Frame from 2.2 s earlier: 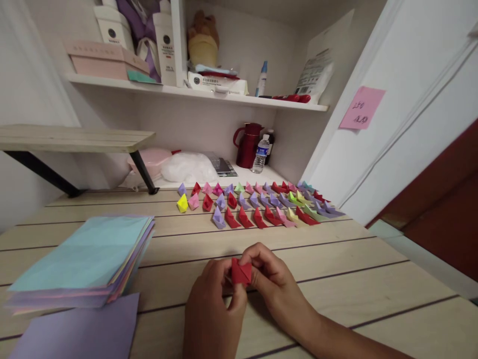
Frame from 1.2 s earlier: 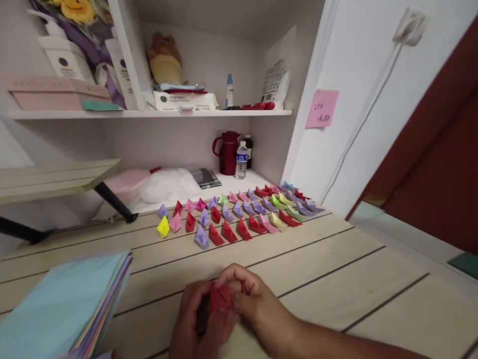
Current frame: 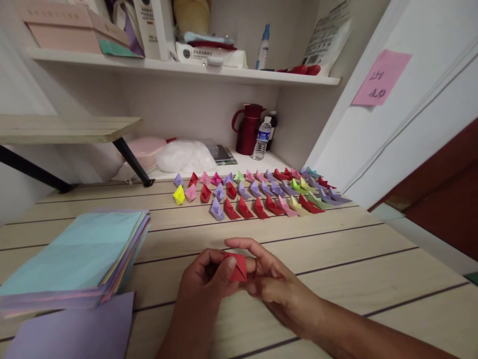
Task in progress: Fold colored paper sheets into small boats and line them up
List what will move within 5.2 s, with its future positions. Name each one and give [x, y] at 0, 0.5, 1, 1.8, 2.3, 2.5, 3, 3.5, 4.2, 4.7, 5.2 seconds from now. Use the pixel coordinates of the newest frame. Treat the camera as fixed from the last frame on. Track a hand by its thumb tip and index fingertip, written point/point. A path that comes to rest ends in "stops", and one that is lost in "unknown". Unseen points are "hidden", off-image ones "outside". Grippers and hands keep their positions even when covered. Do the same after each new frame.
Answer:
red folded paper boat: [238, 267] [226, 259] [232, 264] [235, 263] [234, 261] [230, 262] [234, 252] [219, 260] [234, 270] [240, 277] [232, 261]
left hand: [238, 257]/[231, 267] [223, 249]/[226, 260] [225, 252]/[226, 263] [232, 257]/[226, 262] [233, 263]/[234, 272] [227, 257]/[229, 267] [212, 248]/[227, 258] [217, 255]/[221, 263] [233, 265]/[237, 285] [240, 269]/[240, 299] [230, 263]/[231, 281]
right hand: [248, 292]/[229, 246] [249, 245]/[229, 239] [243, 264]/[233, 277] [237, 272]/[243, 279] [234, 269]/[239, 282] [232, 269]/[236, 277] [251, 255]/[247, 262] [244, 243]/[238, 236] [247, 309]/[229, 300] [243, 281]/[236, 307] [236, 264]/[236, 290]

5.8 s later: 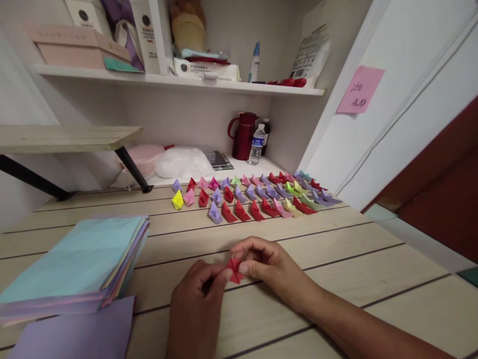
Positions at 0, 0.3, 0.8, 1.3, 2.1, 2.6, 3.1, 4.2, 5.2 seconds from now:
red folded paper boat: [235, 269] [248, 280] [239, 255] [242, 252] [235, 265] [232, 264] [237, 269] stops
left hand: [227, 268]/[231, 281] [238, 272]/[240, 290] [214, 254]/[220, 261] [228, 261]/[231, 268] [230, 260]/[227, 299] [228, 260]/[223, 301] [228, 262]/[224, 305] [230, 263]/[229, 297] [233, 273]/[234, 278]
right hand: [237, 267]/[236, 258] [245, 264]/[251, 277] [243, 251]/[246, 254] [244, 251]/[247, 252] [247, 264]/[239, 269] [240, 269]/[232, 261] [232, 284]/[230, 261] [233, 289]/[231, 252] [233, 283]/[236, 263]

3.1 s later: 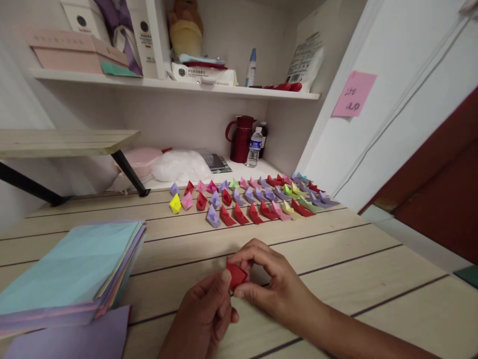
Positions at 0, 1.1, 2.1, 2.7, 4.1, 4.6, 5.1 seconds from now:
left hand: [227, 268]/[223, 313] [229, 269]/[228, 305] [232, 280]/[233, 284] [239, 287]/[246, 301] [229, 267]/[226, 310] [226, 263]/[221, 310] [227, 271]/[218, 313]
right hand: [231, 291]/[229, 267] [232, 296]/[230, 257] [232, 289]/[235, 268] [250, 286]/[229, 259] [249, 271]/[236, 256] [245, 278]/[232, 264] [244, 279]/[230, 266]

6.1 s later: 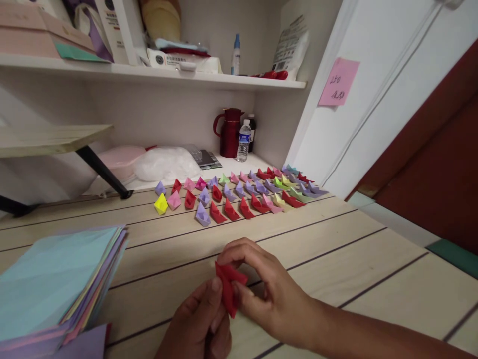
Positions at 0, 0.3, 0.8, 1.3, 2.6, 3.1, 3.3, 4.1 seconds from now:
red folded paper boat: [229, 285] [221, 280] [218, 280] [220, 283] [226, 281] [226, 284] [226, 282] [226, 278]
left hand: [221, 275]/[216, 322] [210, 272]/[211, 317] [206, 273]/[211, 311] [208, 274]/[211, 317] [220, 276]/[228, 287] [225, 277]/[224, 289] [224, 277]/[227, 287] [226, 287]/[228, 281]
right hand: [239, 289]/[221, 269] [233, 294]/[224, 255] [224, 304]/[218, 255] [233, 293]/[217, 274] [239, 304]/[226, 283] [238, 299]/[225, 282] [238, 297]/[228, 281] [239, 288]/[230, 284]

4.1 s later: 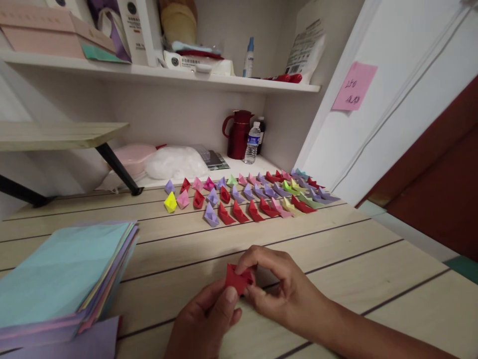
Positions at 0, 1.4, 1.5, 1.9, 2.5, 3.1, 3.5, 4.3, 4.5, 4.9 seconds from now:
red folded paper boat: [238, 279] [235, 279] [236, 280] [237, 279] [241, 280] [244, 281] [246, 288] [250, 290] stops
right hand: [250, 290]/[241, 285] [245, 292]/[235, 281] [249, 291]/[235, 279] [253, 289]/[240, 284] [255, 281]/[247, 281] [253, 280]/[253, 285] [252, 285]/[253, 290] [256, 285]/[255, 291] [254, 288]/[254, 294] [255, 296]/[251, 300]

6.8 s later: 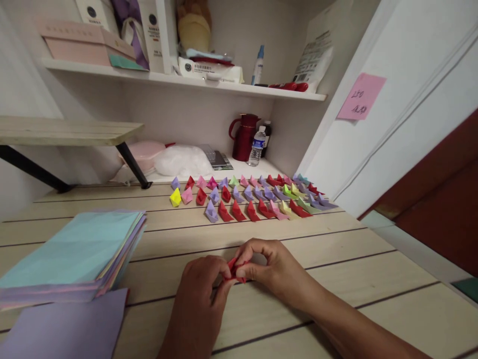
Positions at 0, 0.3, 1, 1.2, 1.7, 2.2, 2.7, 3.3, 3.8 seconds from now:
left hand: [223, 280]/[229, 281] [227, 279]/[233, 278] [230, 284]/[232, 285] [228, 282]/[233, 283] [227, 281]/[230, 283] [228, 278]/[233, 283] [229, 280]/[232, 289] [233, 282]/[234, 294] [231, 281]/[237, 290]
right hand: [232, 271]/[240, 273] [232, 269]/[241, 270] [230, 277]/[238, 281] [234, 287]/[235, 279] [240, 289]/[231, 279] [241, 280]/[237, 273] [238, 282]/[241, 277] [243, 282]/[225, 251] [239, 281]/[224, 254]

